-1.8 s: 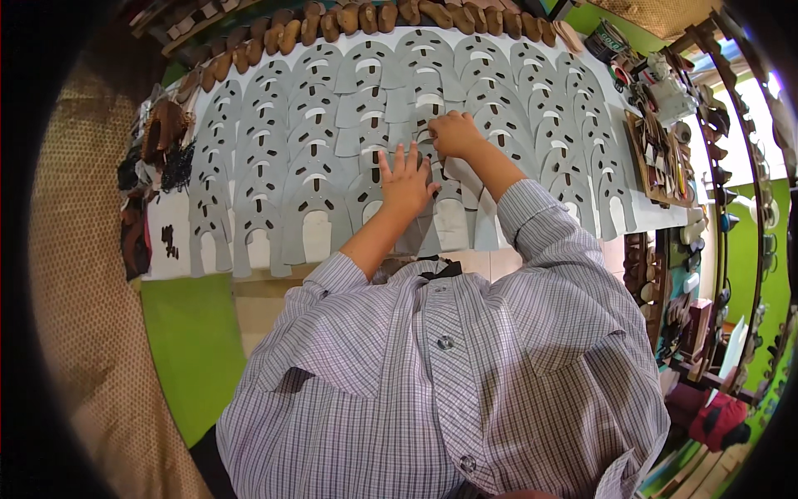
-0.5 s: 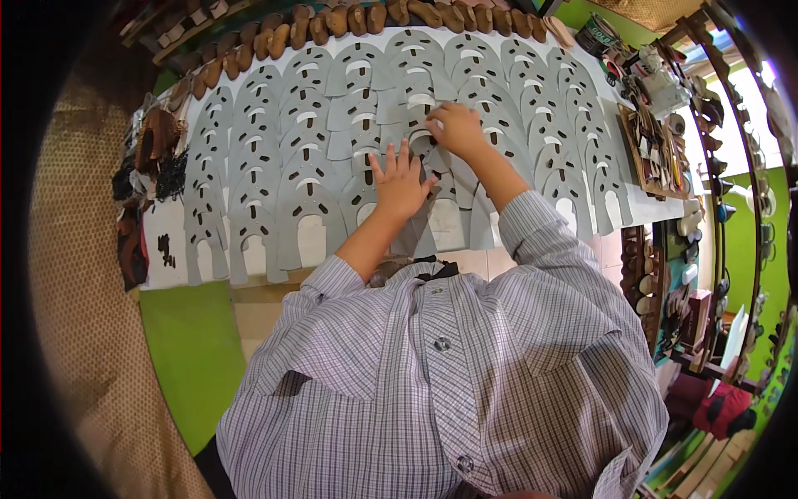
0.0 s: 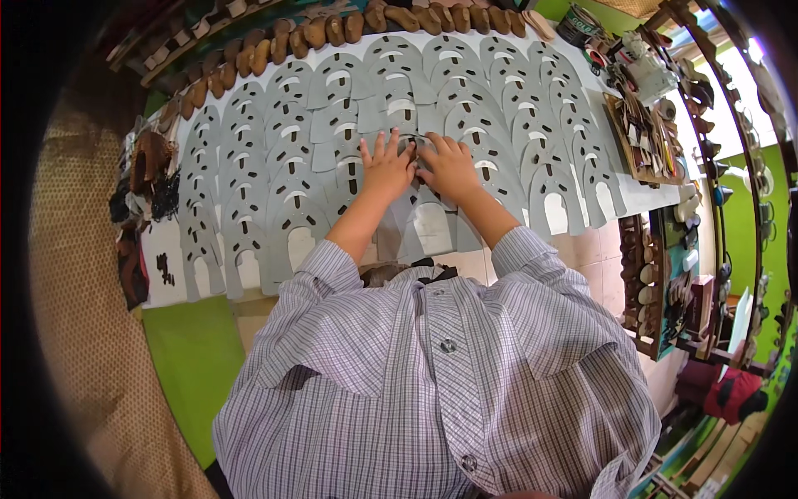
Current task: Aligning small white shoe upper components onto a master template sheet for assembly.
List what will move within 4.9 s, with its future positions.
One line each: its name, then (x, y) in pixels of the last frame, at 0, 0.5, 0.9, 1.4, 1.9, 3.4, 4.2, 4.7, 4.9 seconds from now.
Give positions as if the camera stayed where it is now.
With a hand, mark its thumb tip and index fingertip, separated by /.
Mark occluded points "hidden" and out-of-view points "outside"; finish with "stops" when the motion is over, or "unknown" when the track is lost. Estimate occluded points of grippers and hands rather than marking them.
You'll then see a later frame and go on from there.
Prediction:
left hand: (413, 165)/(411, 144) (419, 161)/(415, 144) (411, 165)/(406, 142) (416, 179)/(410, 151) (410, 175)/(408, 152) (409, 145)/(392, 129) (402, 156)/(390, 134) (400, 174)/(388, 151) (405, 192)/(394, 168)
right hand: (423, 176)/(421, 149) (438, 154)/(434, 138) (425, 196)/(427, 165) (440, 180)/(445, 161) (428, 165)/(438, 147) (425, 152)/(430, 138) (418, 151)/(421, 136) stops

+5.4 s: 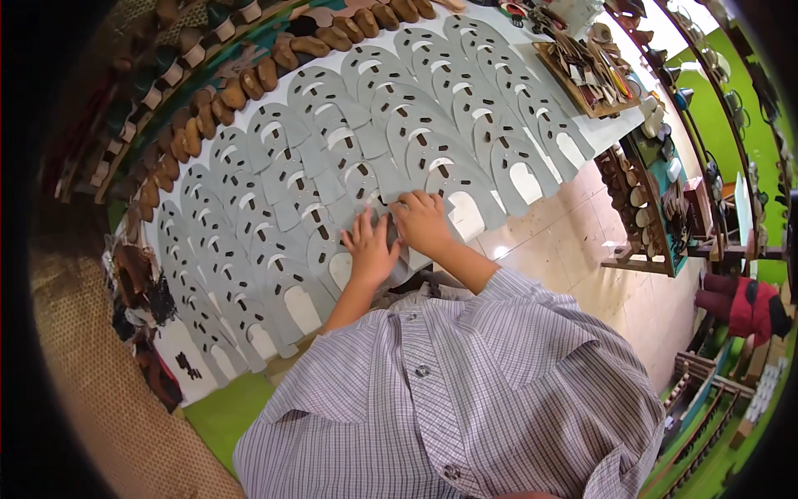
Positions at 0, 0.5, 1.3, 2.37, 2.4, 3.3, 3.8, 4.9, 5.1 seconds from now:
left hand: (397, 242)/(384, 214) (394, 192)/(382, 169) (377, 69)/(369, 77) (369, 82)/(374, 84) (369, 82)/(374, 84) (381, 84)/(373, 67) (385, 98)/(377, 79) (442, 168)/(406, 145) (456, 197)/(420, 170)
right hand: (399, 220)/(395, 206) (417, 181)/(410, 168) (396, 102)/(396, 81) (395, 105)/(394, 81) (394, 105)/(393, 81) (394, 105)/(394, 82) (393, 107)/(386, 88) (442, 171)/(431, 136) (455, 201)/(440, 169)

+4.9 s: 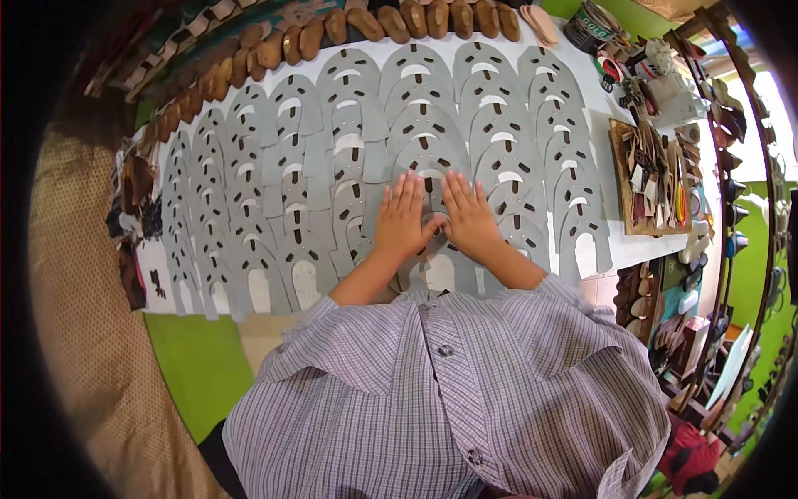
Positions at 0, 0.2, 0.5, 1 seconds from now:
left hand: (441, 219)/(415, 178) (441, 253)/(419, 209) (439, 252)/(419, 209) (417, 290)/(412, 249)
right hand: (442, 220)/(445, 180) (440, 254)/(439, 217) (439, 254)/(440, 218) (421, 275)/(431, 240)

